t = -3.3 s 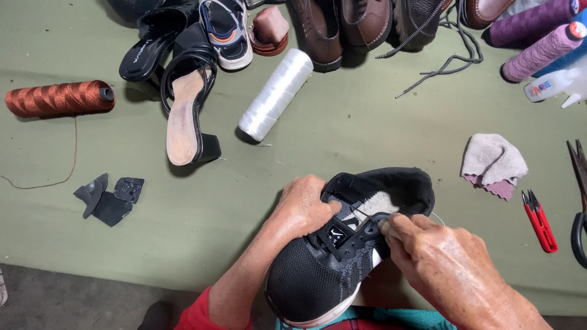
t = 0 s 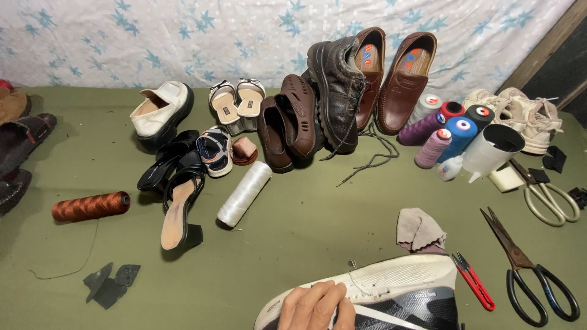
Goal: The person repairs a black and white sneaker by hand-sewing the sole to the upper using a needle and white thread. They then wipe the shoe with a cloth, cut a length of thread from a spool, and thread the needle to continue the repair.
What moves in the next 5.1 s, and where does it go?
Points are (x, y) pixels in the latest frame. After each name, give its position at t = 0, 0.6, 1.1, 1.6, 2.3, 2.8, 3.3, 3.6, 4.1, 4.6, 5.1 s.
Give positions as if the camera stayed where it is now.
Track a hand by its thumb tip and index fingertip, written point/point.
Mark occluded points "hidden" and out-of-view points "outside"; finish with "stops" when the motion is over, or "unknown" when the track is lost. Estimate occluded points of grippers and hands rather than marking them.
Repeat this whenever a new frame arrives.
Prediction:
black and white sneaker: (376, 298) (374, 298) (371, 291) (360, 291) (372, 287) (364, 292) (366, 293) (370, 292) (370, 292) (369, 287) (366, 287)
left hand: (335, 299)/(346, 300) (329, 300)/(342, 303) (323, 299)/(334, 298) (319, 284)/(328, 289) (368, 289)/(360, 274) (345, 269)/(348, 263) (349, 272)/(347, 280) (353, 269)/(354, 282) (352, 270)/(352, 280) (351, 266)/(350, 276) (349, 263)/(349, 271)

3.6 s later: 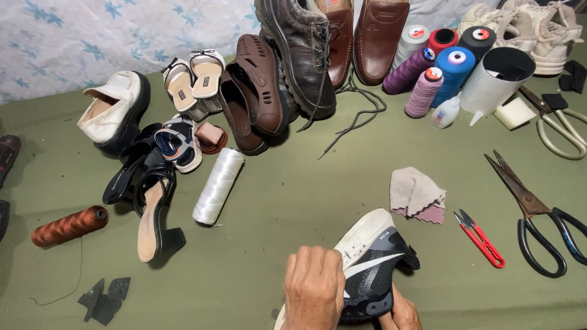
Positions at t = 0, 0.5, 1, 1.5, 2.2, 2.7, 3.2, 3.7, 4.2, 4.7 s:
black and white sneaker: (360, 271) (359, 272) (356, 269) (354, 269) (357, 269) (356, 272) (356, 273) (352, 272) (342, 262) (323, 270)
left hand: (329, 259)/(332, 274) (330, 260)/(330, 272) (328, 256)/(328, 267) (326, 253)/(326, 262) (333, 260)/(334, 264) (333, 288)/(338, 275) (326, 270)/(333, 267) (316, 273)/(328, 252) (301, 284)/(318, 234) (306, 242)/(313, 242)
right hand: (380, 299)/(381, 269) (378, 304)/(366, 281) (369, 297)/(361, 306) (373, 295)/(369, 297) (370, 288)/(371, 297) (376, 291)/(380, 298) (383, 291)/(386, 302) (382, 293)/(387, 295) (376, 281)/(367, 269) (371, 250)/(356, 239)

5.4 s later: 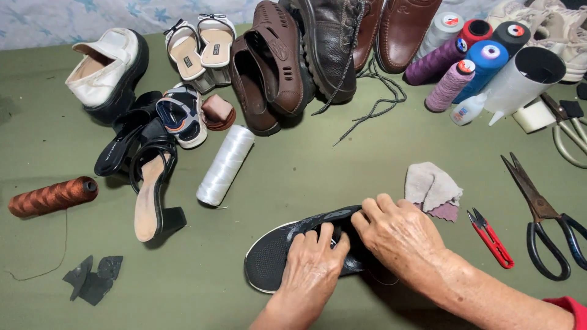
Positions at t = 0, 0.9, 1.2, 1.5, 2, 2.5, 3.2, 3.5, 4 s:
black and white sneaker: (316, 246) (332, 242) (338, 239) (336, 243) (345, 243) (334, 242) (331, 241) (335, 239) (340, 242)
sewing awl with wooden handle: hidden (369, 217) (395, 199) (397, 199) (387, 200) (383, 201) (381, 199) stops
length of white thread: (385, 281) (385, 281) (385, 281) (384, 279) (395, 279) (387, 279) (383, 279) (393, 280) (403, 281)
left hand: (329, 248)/(341, 237) (313, 227)/(325, 227) (314, 237)/(328, 237) (337, 229)/(331, 243) (339, 222)/(338, 220) (335, 222)/(329, 231) (345, 225)/(322, 232) (341, 223)/(333, 240) (357, 231)/(353, 243)
right hand: (377, 220)/(373, 228) (380, 221)/(385, 221) (384, 216)/(392, 198) (391, 216)/(394, 208) (387, 214)/(391, 207) stops

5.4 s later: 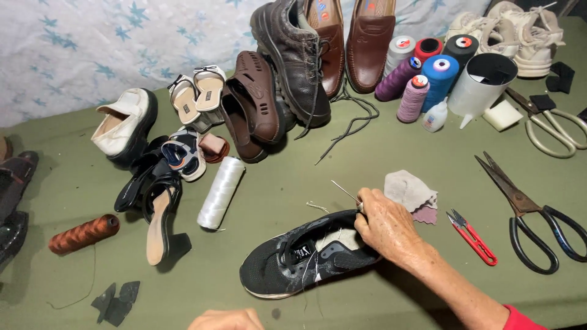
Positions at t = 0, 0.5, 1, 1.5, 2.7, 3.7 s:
black and white sneaker: (312, 254) (311, 253) (311, 251) (311, 259) (319, 268) (318, 268)
sewing awl with wooden handle: (358, 203) (357, 200) (361, 197) (367, 209) (394, 259) (384, 241)
length of white thread: (310, 270) (313, 266) (307, 272) (299, 279) (323, 234) (322, 232)
left hand: (261, 325)/outside (329, 293)/(315, 283) unknown
right hand: (364, 214)/(367, 211) (361, 213)/(366, 209) (366, 213)/(368, 208) (359, 219)/(375, 223) (391, 259)/(388, 254) (386, 246)/(382, 241)

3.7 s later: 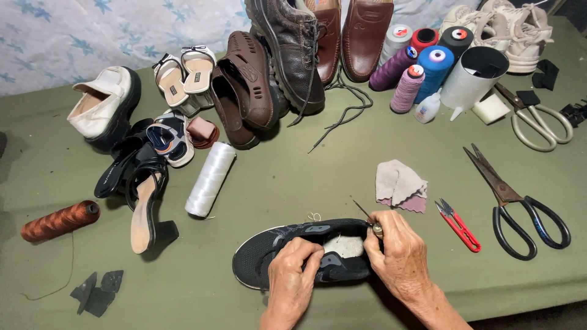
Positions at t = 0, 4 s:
black and white sneaker: (310, 253) (315, 275)
sewing awl with wooden handle: (375, 226) (380, 242)
length of white thread: (314, 218) (270, 225)
left hand: (319, 251)/(321, 255) (282, 311)/(275, 319)
right hand: (377, 231)/(374, 226) (365, 254)/(361, 237)

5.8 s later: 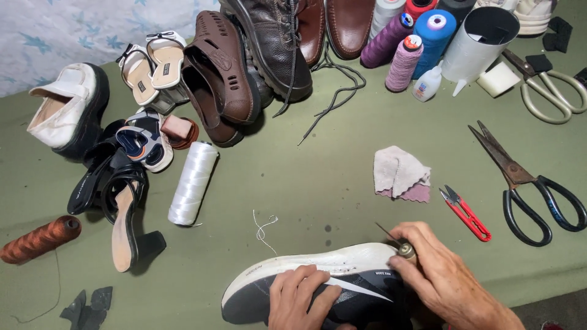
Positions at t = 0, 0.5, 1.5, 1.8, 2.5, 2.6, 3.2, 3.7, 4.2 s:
black and white sneaker: (321, 286) (315, 295) (308, 303) (311, 300) (309, 300) (309, 300) (309, 296) (316, 295) (321, 287)
sewing awl with wooden handle: (404, 248) (418, 290) (426, 306) (424, 293) (417, 303) (416, 302) (414, 293) (409, 268) (428, 265)
length of white thread: (263, 229) (263, 229) (263, 229) (263, 229) (263, 229) (264, 232) (267, 233) (283, 239) (283, 238)
left hand: (356, 324)/(336, 289) (339, 314)/(344, 307) (335, 325)/(342, 312) (337, 325)/(342, 311) (335, 322)/(341, 311) (337, 325)/(341, 310) outside/(342, 304) (362, 274)/(352, 273) (341, 260)/(345, 264)
right hand: (396, 258)/(391, 244) (420, 302)/(415, 285) (429, 311)/(433, 305) (425, 307)/(428, 292) (418, 309)/(424, 300) (416, 310)/(416, 297) (413, 303)/(413, 290) (408, 279)/(408, 271) (415, 277)/(416, 272)

